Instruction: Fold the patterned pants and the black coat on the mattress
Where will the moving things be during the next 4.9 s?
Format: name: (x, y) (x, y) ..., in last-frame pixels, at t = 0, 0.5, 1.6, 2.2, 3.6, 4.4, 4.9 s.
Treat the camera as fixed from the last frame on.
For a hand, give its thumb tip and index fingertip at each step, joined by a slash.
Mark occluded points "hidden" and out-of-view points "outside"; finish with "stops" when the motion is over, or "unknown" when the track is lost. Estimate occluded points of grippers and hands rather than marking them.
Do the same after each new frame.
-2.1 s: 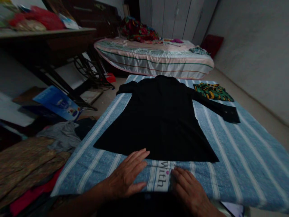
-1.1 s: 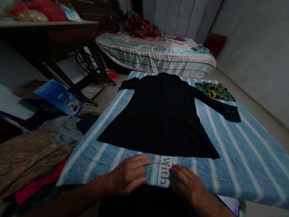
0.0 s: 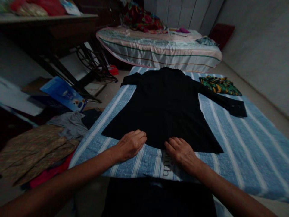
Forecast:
left hand: (144, 142)/(146, 143) (145, 137)/(146, 138) (112, 132)/(122, 129) (103, 133)/(114, 129) (161, 156)/(163, 154) (164, 151)/(163, 154) (163, 153)/(163, 156)
right hand: (169, 149)/(164, 145) (168, 148)/(162, 141) (167, 146)/(162, 143) (168, 149)/(163, 149) (168, 155)/(167, 156) (226, 154)/(217, 147) (225, 162)/(216, 154)

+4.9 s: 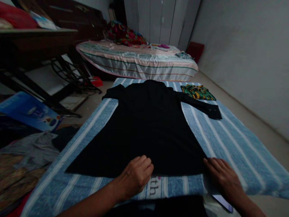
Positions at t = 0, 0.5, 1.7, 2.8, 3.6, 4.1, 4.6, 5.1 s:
black coat: (148, 124) (149, 127) (147, 111) stops
left hand: (150, 171)/(151, 174) (154, 176)/(149, 172) (157, 128)/(158, 119) (158, 107)/(155, 102) (166, 110)/(160, 105) stops
right hand: (212, 169)/(203, 161) (209, 162)/(198, 158) (169, 106)/(172, 102) (170, 107)/(173, 105) (172, 113)/(178, 112) stops

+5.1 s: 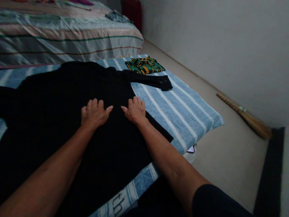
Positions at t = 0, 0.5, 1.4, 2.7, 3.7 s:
left hand: (112, 106)/(103, 102) (111, 106)/(103, 103) (112, 106)/(102, 102) (99, 106)/(92, 101) (98, 104)/(94, 104)
right hand: (122, 106)/(130, 102) (121, 105)/(130, 101) (121, 106)/(130, 102) (115, 112)/(122, 103) (96, 88)/(103, 88)

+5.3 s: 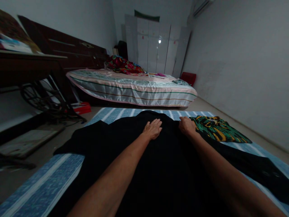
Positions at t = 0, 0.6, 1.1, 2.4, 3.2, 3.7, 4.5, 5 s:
right hand: (179, 122)/(179, 122) (185, 118)/(187, 123) (183, 123)/(183, 122) (166, 114)/(164, 113) (178, 122)/(180, 122) (166, 126)/(166, 125) (167, 138)/(171, 129) (173, 142)/(179, 132)

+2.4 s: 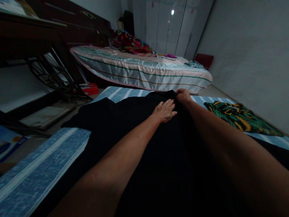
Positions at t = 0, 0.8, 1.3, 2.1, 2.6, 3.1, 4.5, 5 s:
right hand: (176, 96)/(174, 95) (189, 106)/(191, 106) (176, 109)/(176, 108) (176, 121)/(182, 113) (184, 126)/(190, 117) (192, 151)/(197, 134) (219, 196)/(228, 170) (221, 194)/(229, 170)

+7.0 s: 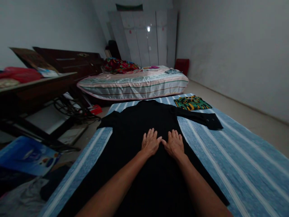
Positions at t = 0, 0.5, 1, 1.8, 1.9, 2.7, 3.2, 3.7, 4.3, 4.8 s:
left hand: (161, 138)/(157, 132) (163, 150)/(157, 141) (165, 159)/(158, 146) (165, 157)/(158, 145) (165, 156)/(158, 144) unknown
right hand: (163, 139)/(169, 132) (162, 142)/(170, 134) (162, 141)/(169, 133) (168, 146)/(175, 136) (168, 148)/(175, 138) (174, 154)/(180, 142) (176, 163)/(181, 149) (178, 164)/(182, 150) (178, 171)/(184, 154) (177, 171)/(183, 155)

